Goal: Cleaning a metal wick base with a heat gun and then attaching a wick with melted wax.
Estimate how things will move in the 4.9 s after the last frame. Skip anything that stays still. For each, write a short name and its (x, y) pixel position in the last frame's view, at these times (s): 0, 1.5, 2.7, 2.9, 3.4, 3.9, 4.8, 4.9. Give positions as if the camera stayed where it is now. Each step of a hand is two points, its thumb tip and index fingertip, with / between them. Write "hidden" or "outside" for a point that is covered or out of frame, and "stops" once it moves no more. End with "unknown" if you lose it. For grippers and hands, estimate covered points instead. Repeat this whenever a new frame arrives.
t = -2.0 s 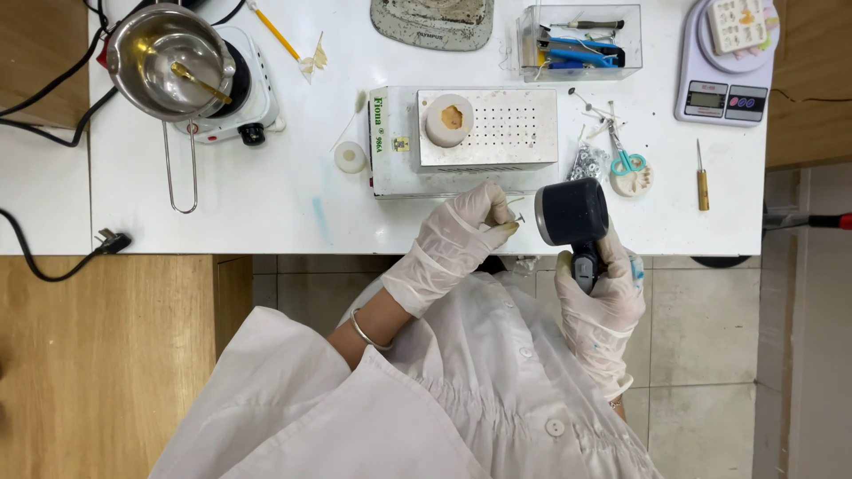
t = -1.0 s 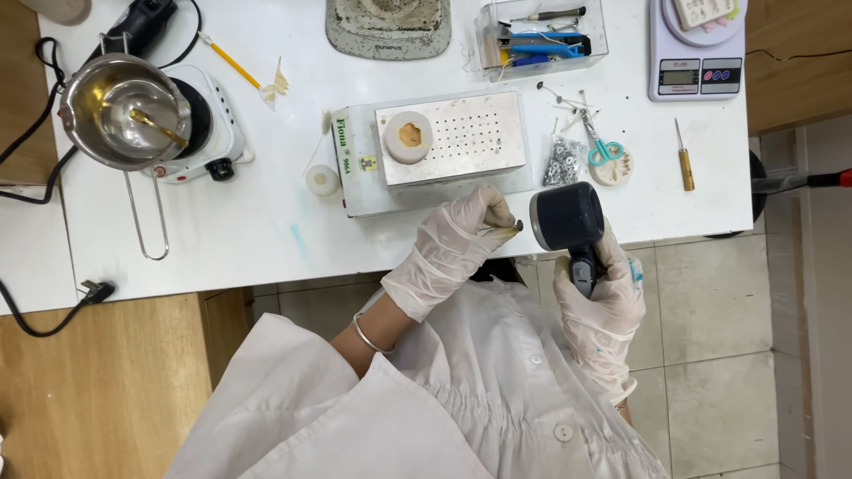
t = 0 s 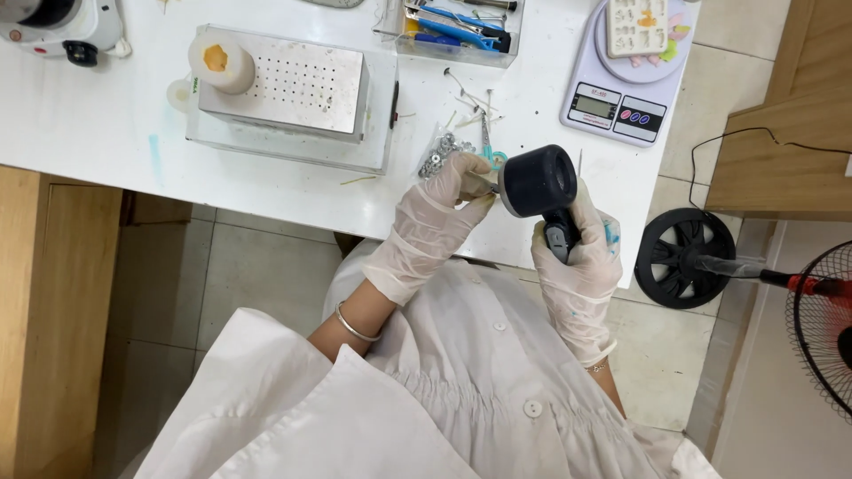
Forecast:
black handheld blower (heat gun): (543, 194) (511, 168) (516, 162) (518, 164) (521, 168) (525, 170) (537, 169) (538, 172)
short wick with metal base attached: (491, 189) (462, 149) (472, 156) (474, 160) (481, 167) (480, 173) (486, 173) (488, 175)
left hand: (491, 198)/(489, 169) (456, 163)/(465, 131) (469, 166)/(462, 110) (472, 170)/(464, 116) (478, 177)/(470, 127) (476, 181)/(471, 136) (483, 182)/(475, 144) (485, 183)/(478, 147)
right hand: (540, 231)/(570, 181) (503, 207)/(536, 164) (513, 198)/(541, 154) (516, 198)/(542, 154) (522, 200)/(544, 160) (526, 204)/(549, 161) (536, 201)/(566, 158) (536, 207)/(564, 163)

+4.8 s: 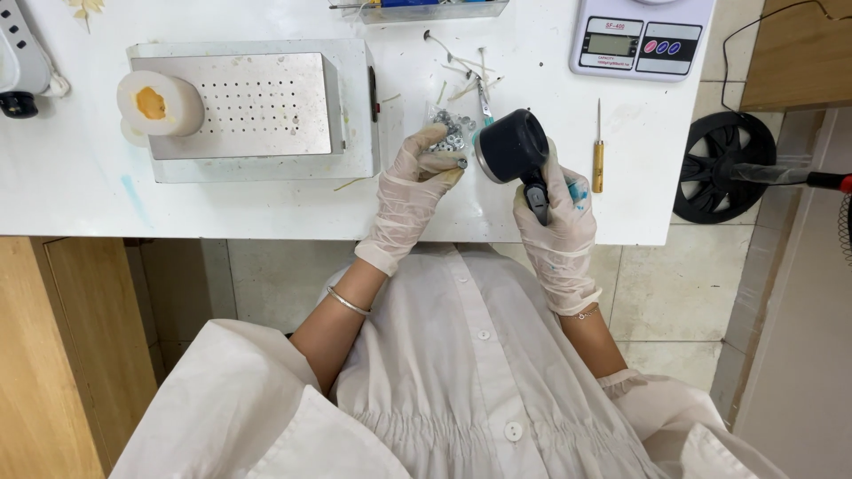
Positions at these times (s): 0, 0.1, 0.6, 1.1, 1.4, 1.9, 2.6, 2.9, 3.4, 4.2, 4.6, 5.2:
black handheld blower (heat gun): (518, 158) (520, 159) (531, 156) (534, 162) (559, 136) (554, 132) (558, 137) (556, 142) (536, 130) stops
short wick with metal base attached: (461, 164) (463, 165) (471, 179) (473, 175) (473, 68) hidden hidden hidden hidden hidden hidden hidden
small round metal wick base: hidden hidden hidden hidden hidden hidden hidden hidden hidden (228, 234) (187, 211) (135, 234)
thin yellowish wick: (347, 184) (347, 184) (347, 184) (347, 184) (347, 184) (347, 184) (347, 184) (347, 184) (347, 184) (281, 220) (178, 262) (128, 253)
left hand: (459, 174)/(443, 132) (462, 175)/(447, 134) (471, 184)/(460, 149) (474, 186)/(472, 168) (470, 70)/(468, 59) (446, 57)/(437, 41) (459, 114)/(453, 101) (477, 112)/(465, 114) (384, 266)/(370, 267) (200, 244)/(229, 223) (163, 224)/(188, 202) (134, 262)/(129, 225)
right hand: (522, 193)/(549, 144) (523, 198)/(548, 147) (536, 190)/(557, 145) (536, 196)/(559, 151) (546, 166)/(580, 133) (537, 166)/(583, 129) (549, 177)/(577, 141) (549, 178)/(556, 155) (372, 200)/(356, 178) (295, 232)/(297, 223) (205, 279)/(205, 290) (157, 269)/(144, 287)

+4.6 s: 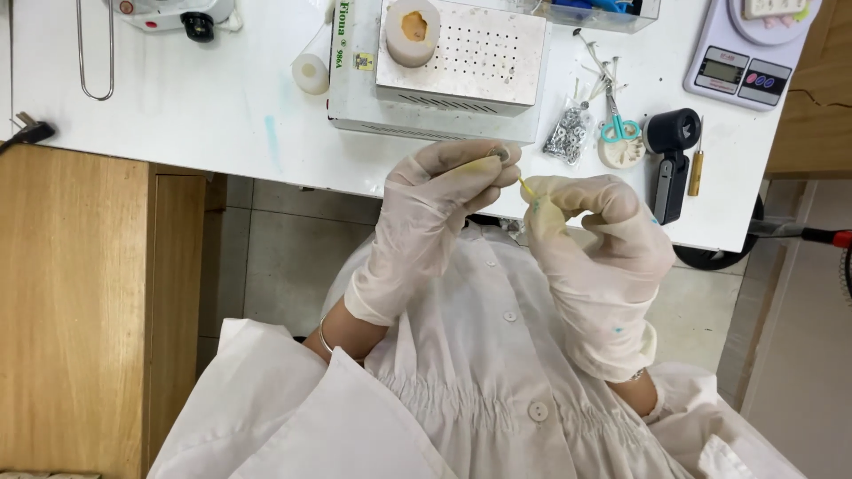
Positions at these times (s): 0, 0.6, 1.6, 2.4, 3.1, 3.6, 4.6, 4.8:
small round metal wick base: (502, 154) (500, 158) (500, 153) (498, 170) (496, 171) (506, 175) (507, 155) (522, 150)
thin yellowish wick: (527, 188) (499, 171) (497, 172) (485, 197) (514, 159) (521, 153) (495, 146) (509, 141)
left hand: (484, 161)/(492, 149) (486, 182)/(492, 150) (465, 168)/(454, 107) (483, 173)/(477, 126) (472, 171)/(483, 169) (477, 175)/(490, 158) (479, 162)/(492, 143) (494, 163)/(506, 146)
right hand: (545, 205)/(558, 211) (512, 189)/(519, 199) (507, 188)/(524, 180) (514, 143)/(497, 140) (551, 132)/(547, 141) (551, 126)/(532, 135) (509, 161)/(516, 109) (519, 173)/(502, 135)

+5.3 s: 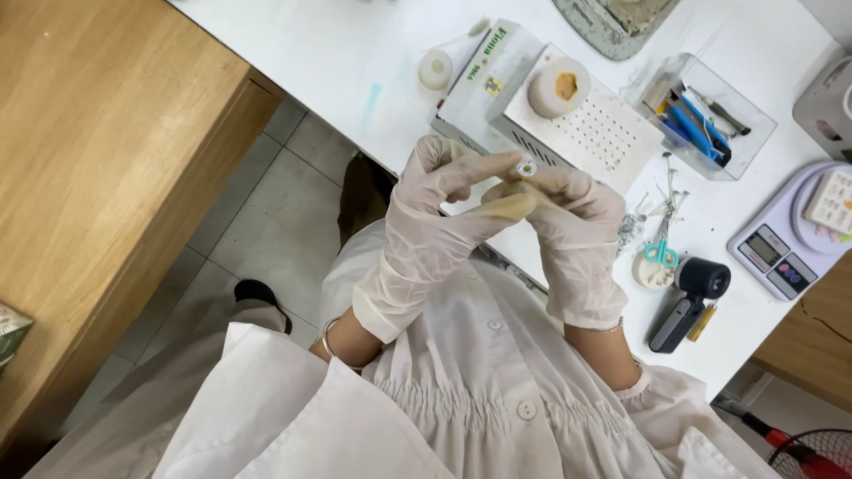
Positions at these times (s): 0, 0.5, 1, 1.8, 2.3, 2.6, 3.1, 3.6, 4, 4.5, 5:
small round metal wick base: (527, 169) (431, 37) outside hidden hidden hidden outside outside outside outside outside
left hand: (523, 209)/(508, 155) (421, 40)/(412, 5) outside (337, 25)/(343, 29) (339, 38)/(339, 31) (334, 28)/(335, 28) outside outside outside outside outside
right hand: (522, 195)/(527, 177) (433, 74)/(438, 52) outside outside outside outside outside outside outside outside outside

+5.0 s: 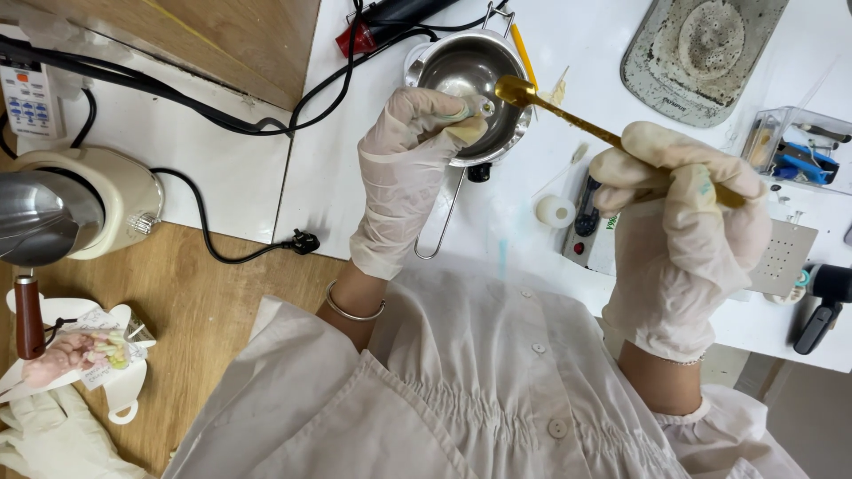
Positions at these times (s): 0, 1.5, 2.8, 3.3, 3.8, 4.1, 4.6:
black handheld blower (heat gun): (827, 302) (827, 302) outside outside outside outside outside
small round metal wick base: (486, 108) (547, 172) (839, 352) outside outside stops
thin yellowish wick: (462, 117) (531, 173) (822, 350) (849, 368) (834, 358) stops
long gold spoon: (612, 138) (478, 112) stops
left hand: (476, 127)/(459, 107) (524, 185)/(517, 168) (824, 361)/(816, 345) (845, 378)/(842, 361) (830, 368)/(831, 354) stops
right hand: (696, 174)/(657, 170) (521, 198)/(528, 164) outside outside outside outside outside

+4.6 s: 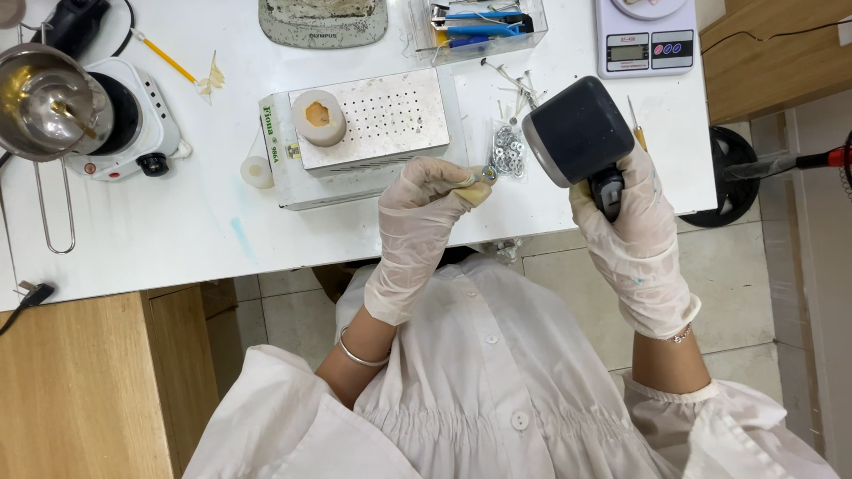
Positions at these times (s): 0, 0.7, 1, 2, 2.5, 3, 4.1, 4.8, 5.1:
black handheld blower (heat gun): (584, 142) (577, 142) (566, 146) (560, 148) (560, 145) (560, 153) (553, 173) stops
right hand: (577, 188)/(604, 137) (572, 186)/(596, 143) (561, 189)/(586, 141) (554, 195)/(574, 150) (557, 186)/(580, 142) (548, 198)/(575, 155) (531, 215)/(568, 179) (537, 214)/(566, 176) (539, 215)/(568, 174)

